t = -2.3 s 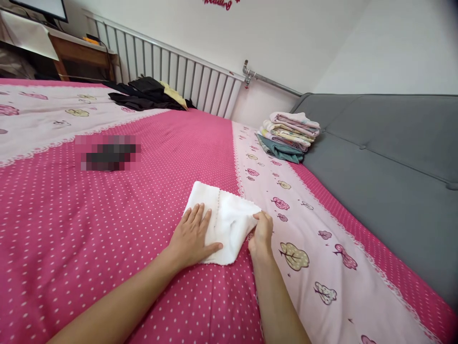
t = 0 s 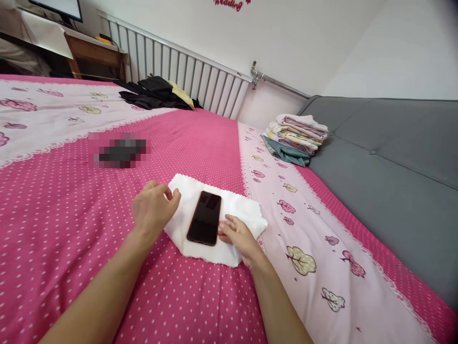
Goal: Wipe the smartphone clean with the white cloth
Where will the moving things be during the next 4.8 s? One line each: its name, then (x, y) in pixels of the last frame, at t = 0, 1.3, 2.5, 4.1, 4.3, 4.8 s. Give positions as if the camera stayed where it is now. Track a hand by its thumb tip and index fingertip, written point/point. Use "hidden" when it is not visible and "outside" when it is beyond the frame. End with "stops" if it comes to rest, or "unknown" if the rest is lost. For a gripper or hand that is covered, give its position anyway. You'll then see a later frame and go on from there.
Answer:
white cloth: (213, 220) (209, 217) (209, 217) (213, 224) (213, 223) (203, 220)
smartphone with iridescent back: (205, 218) (225, 217) (213, 218) (210, 215) stops
left hand: (178, 192)/(172, 200) (222, 219)/(218, 205) (209, 243)/(210, 207) unknown

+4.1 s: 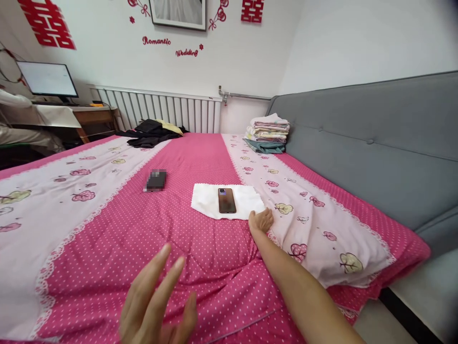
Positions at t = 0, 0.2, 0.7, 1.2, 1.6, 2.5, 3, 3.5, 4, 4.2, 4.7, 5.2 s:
white cloth: (228, 202) (227, 201) (221, 200) (215, 199) (214, 200) (214, 200) (214, 200) (213, 200) (215, 200) (215, 201) (215, 199) hidden
left hand: (188, 280)/(184, 255) (201, 230)/(198, 205) (210, 236)/(210, 223) unknown
right hand: (255, 211)/(267, 207) (259, 210)/(272, 208) (247, 198)/(246, 198) (212, 211)/(214, 203) (214, 198)/(218, 192) (217, 203)/(218, 194) (218, 211)/(215, 202) (217, 203)/(215, 195) (219, 196)/(225, 188) (219, 198)/(226, 190) (216, 208)/(220, 198) unknown

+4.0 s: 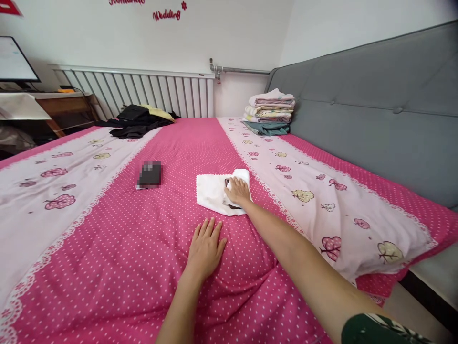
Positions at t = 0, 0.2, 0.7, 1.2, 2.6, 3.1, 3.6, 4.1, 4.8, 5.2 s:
white cloth: (222, 192) (222, 193) (222, 192) hidden (221, 193) (221, 192) (221, 193) (224, 193) (231, 193) (232, 191)
right hand: (226, 187)/(231, 178) (226, 190)/(233, 180) (225, 202)/(228, 189) unknown

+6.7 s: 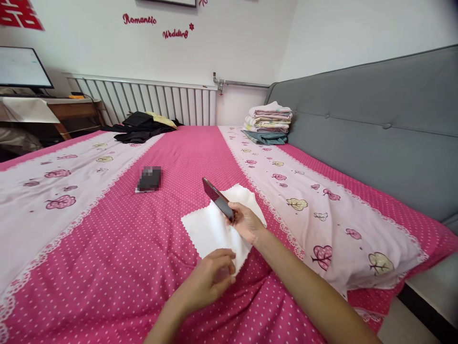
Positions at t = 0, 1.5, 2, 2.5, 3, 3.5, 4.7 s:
white cloth: (223, 227) (236, 230) (235, 230) (235, 232) (233, 239) (234, 240) (232, 236)
smartphone with iridescent back: (218, 200) (198, 227) (201, 228) (205, 228) (208, 229) stops
left hand: (230, 276)/(234, 280) (191, 227)/(189, 224) unknown
right hand: (228, 204)/(227, 205) (272, 203)/(271, 196) (256, 209)/(263, 203) (256, 194)/(250, 191) (220, 221)/(219, 218) (222, 234)/(218, 235) (210, 212)/(207, 212)

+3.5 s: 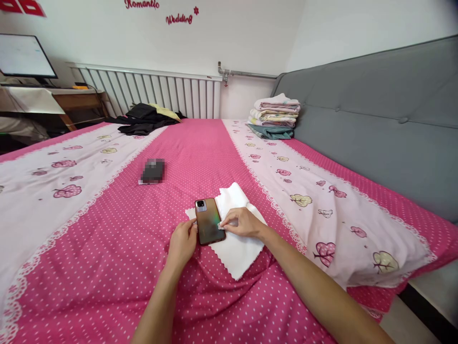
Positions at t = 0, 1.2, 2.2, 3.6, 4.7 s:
left hand: (193, 224)/(197, 218) (203, 228)/(199, 223) (208, 244)/(200, 221) stops
right hand: (223, 227)/(220, 227) (212, 205)/(209, 205) (216, 212)/(212, 213) (267, 186)/(266, 181) (233, 204)/(228, 207)

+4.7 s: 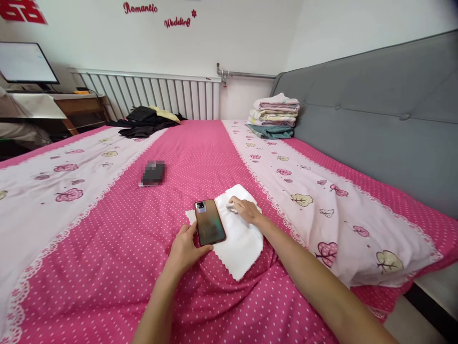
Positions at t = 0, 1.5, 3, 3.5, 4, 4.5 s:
right hand: (234, 205)/(229, 207) (212, 212)/(211, 212) (218, 229)/(214, 229) (217, 223)/(214, 223) stops

